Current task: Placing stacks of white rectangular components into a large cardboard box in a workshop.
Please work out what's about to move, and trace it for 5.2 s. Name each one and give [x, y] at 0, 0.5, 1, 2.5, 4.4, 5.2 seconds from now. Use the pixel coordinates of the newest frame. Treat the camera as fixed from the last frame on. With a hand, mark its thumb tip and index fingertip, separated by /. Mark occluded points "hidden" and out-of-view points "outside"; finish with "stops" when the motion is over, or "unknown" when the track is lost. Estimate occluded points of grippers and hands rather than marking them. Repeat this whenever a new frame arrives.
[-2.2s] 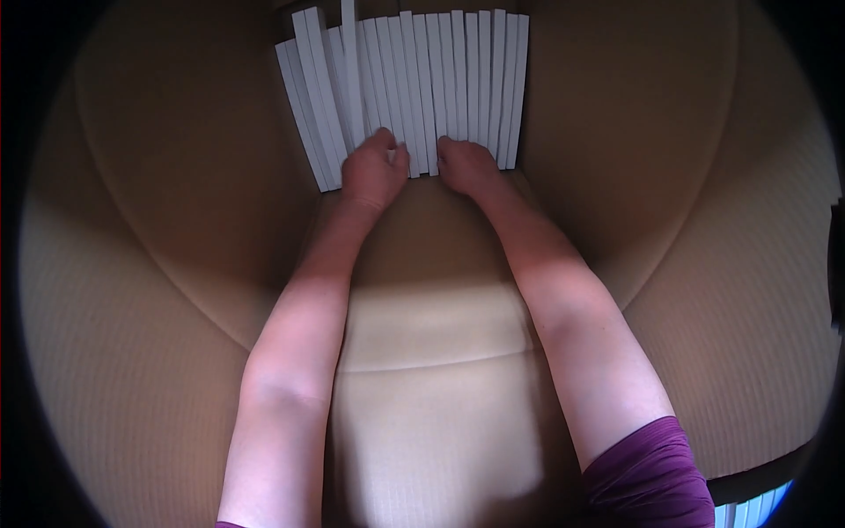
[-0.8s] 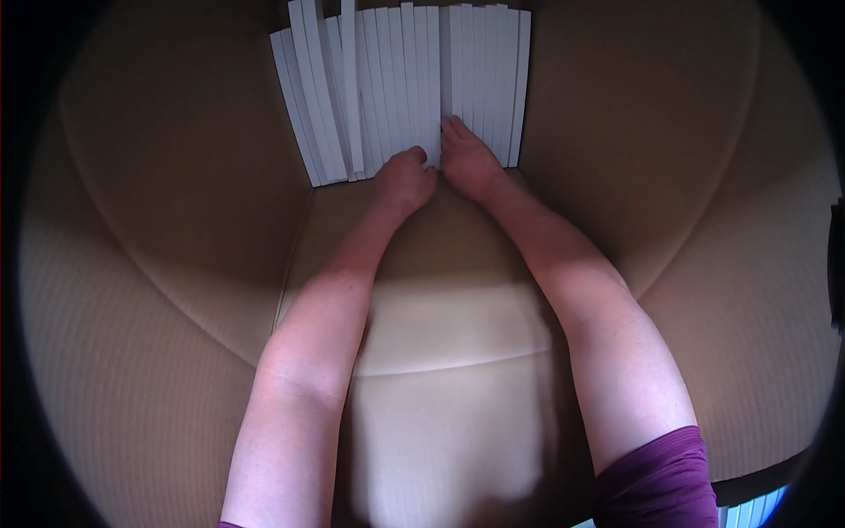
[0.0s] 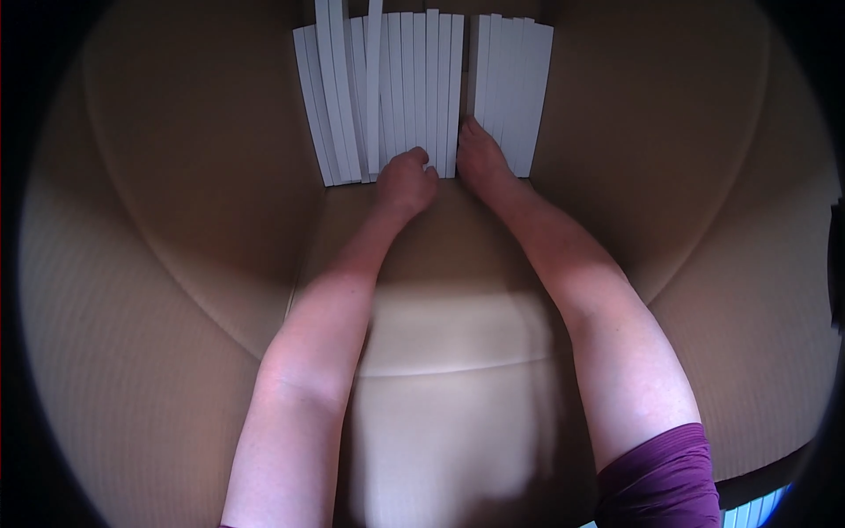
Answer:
small bundle of white strips: [362, 84] [366, 79] [358, 78] [373, 79] [399, 76] [401, 74]
single white rectangular strip: [334, 90] [334, 90] [323, 78] [286, 103] stops
row of white strips: [428, 92] [426, 93] [426, 93] [427, 89] [363, 80] [363, 80]
left hand: [434, 168]/[424, 162] [383, 111]/[349, 111] [375, 120]/[335, 108] [398, 113]/[365, 109] [420, 113]/[402, 103] [420, 110]/[398, 109]
right hand: [469, 163]/[469, 147] [467, 163]/[470, 151] [466, 164]/[469, 152] [433, 114]/[450, 88] [432, 76]/[421, 94] [435, 77]/[424, 102]

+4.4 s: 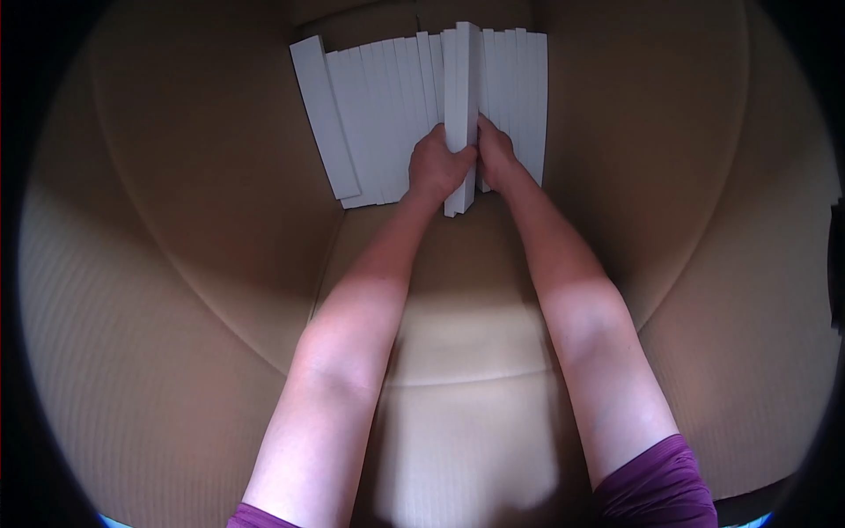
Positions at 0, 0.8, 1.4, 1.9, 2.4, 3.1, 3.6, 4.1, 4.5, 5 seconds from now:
small bundle of white strips: [459, 116] [461, 114] [464, 112] [468, 113] [443, 116] [435, 108] [462, 112] [469, 116] stops
left hand: [472, 148]/[454, 136] [472, 146]/[451, 142] [473, 147]/[453, 147] [471, 142]/[459, 145] [464, 146]/[441, 145] [459, 144]/[437, 140] [477, 147]/[459, 139] [480, 148]/[465, 137] [483, 145]/[467, 137] [484, 146]/[464, 144]
right hand: [480, 114]/[466, 127] [484, 116]/[469, 135] [476, 118]/[478, 138] [483, 115]/[489, 145] [484, 147]/[484, 152] [469, 156]/[472, 155] [487, 144]/[479, 144] [490, 138]/[476, 151] [491, 138]/[484, 152] [487, 149]/[478, 169]

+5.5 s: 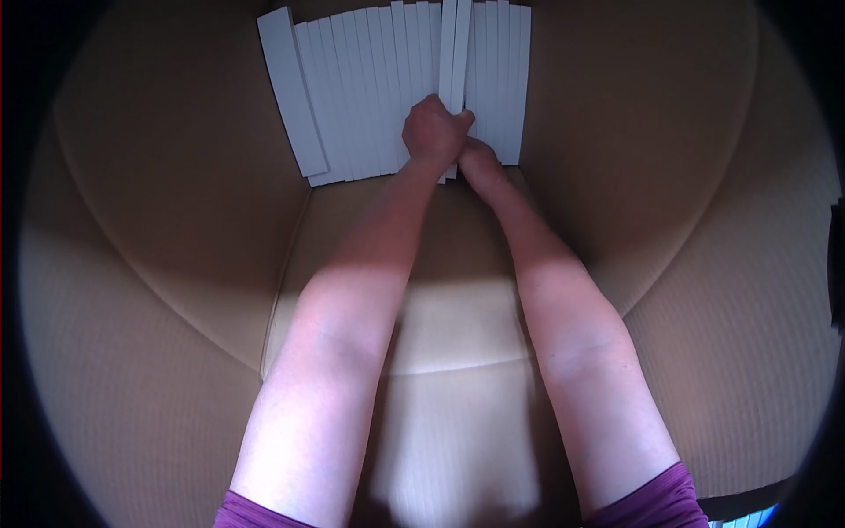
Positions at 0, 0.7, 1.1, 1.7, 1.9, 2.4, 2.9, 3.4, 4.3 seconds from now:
small bundle of white strips: [453, 79] [455, 79] [463, 82] [469, 79] [468, 73] [462, 77] [471, 78] [471, 79] [497, 63]
left hand: [468, 117]/[440, 116] [475, 117]/[437, 129] [447, 104]/[439, 133] [444, 108]/[433, 125] [441, 107]/[431, 122] [438, 107]/[428, 123] [452, 114]/[431, 125] stops
right hand: [450, 137]/[450, 138] [434, 162]/[455, 153] [442, 161]/[460, 154] [446, 154]/[468, 153] [449, 152]/[471, 152] [447, 155]/[468, 155] [459, 152]/[478, 154] [460, 150]/[479, 148] [467, 130]/[482, 127]

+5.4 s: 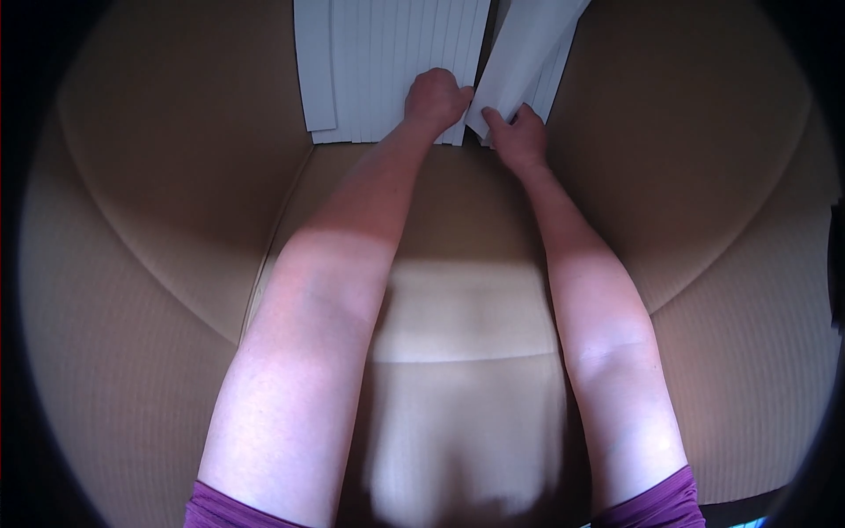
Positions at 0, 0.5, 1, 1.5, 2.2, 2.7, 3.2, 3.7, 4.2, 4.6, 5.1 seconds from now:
small bundle of white strips: [522, 55] [519, 56] [514, 54] [499, 50] [491, 50] [481, 61] [487, 64] hidden hidden hidden hidden
row of white strips: [430, 55] [430, 55] [431, 57] [430, 54] [454, 57] [454, 57] [464, 63] [447, 56] stops
left hand: [468, 92]/[450, 98] [466, 89]/[450, 96] [468, 93]/[447, 100] [465, 89]/[450, 103] outside [498, 11]/outside [486, 4]/outside [429, 85]/[404, 60] [429, 83]/[414, 54] stops
right hand: [485, 112]/[501, 113] [484, 112]/[498, 112] [481, 113]/[506, 122] [462, 114]/[487, 127] [455, 112]/[479, 129] [473, 105]/[496, 111] [512, 36]/[529, 5] [515, 20]/outside [510, 16]/outside [514, 27]/outside [477, 102]/[477, 120]

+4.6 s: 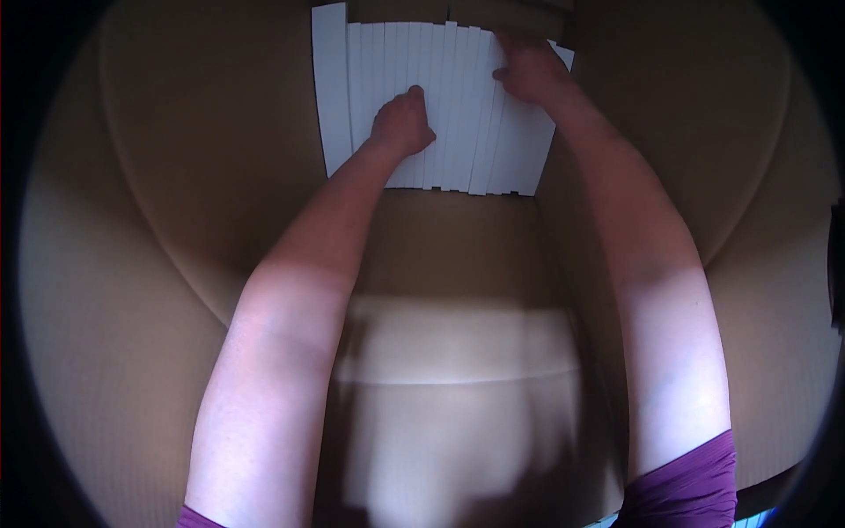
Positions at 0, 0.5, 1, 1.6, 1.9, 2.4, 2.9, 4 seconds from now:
right hand: [500, 66]/[502, 33] [477, 145]/[481, 162] [461, 40]/[461, 21] [489, 35]/[510, 31] [502, 51]/[528, 62] [497, 55]/[531, 55] [461, 49]/[482, 41] [419, 63]/[425, 36]

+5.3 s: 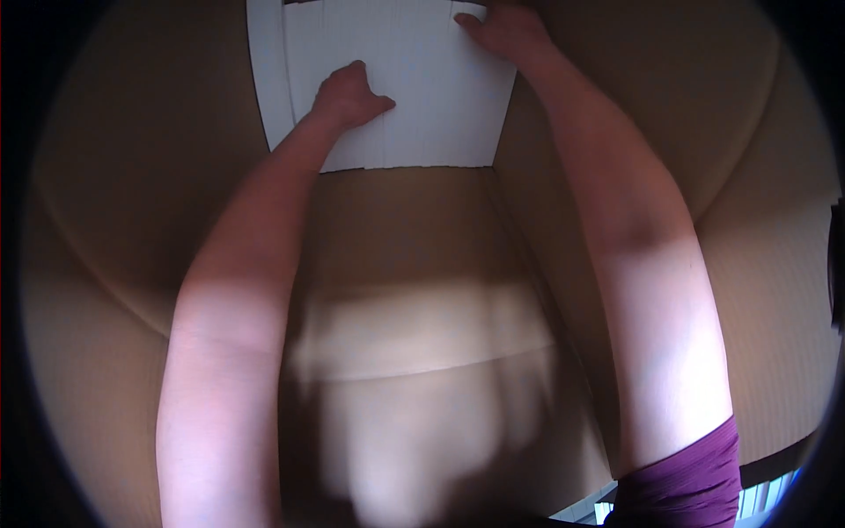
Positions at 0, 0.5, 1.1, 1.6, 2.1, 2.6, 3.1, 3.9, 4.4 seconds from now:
single white rectangular strip: [272, 77] [272, 77] [272, 77] [272, 77] [272, 77] [273, 77] [287, 83] [388, 96] [375, 120]
row of white strips: [393, 84] [396, 67] [389, 72] stops
left hand: [388, 106]/[359, 84] [386, 108]/[359, 87] [331, 63]/[317, 67] [318, 53]/[300, 40] [343, 49]/[312, 33] [295, 88]/[268, 83] [303, 89]/[276, 88] [401, 112]/[378, 104] [387, 116]/[386, 119]
right hand: [462, 17]/[496, 21] [435, 105]/[473, 96] [438, 111]/[472, 93] [437, 111]/[471, 93] [439, 110]/[474, 93] [437, 110]/[471, 91] [437, 108]/[473, 91] [438, 111]/[473, 94] [437, 117]/[453, 117]

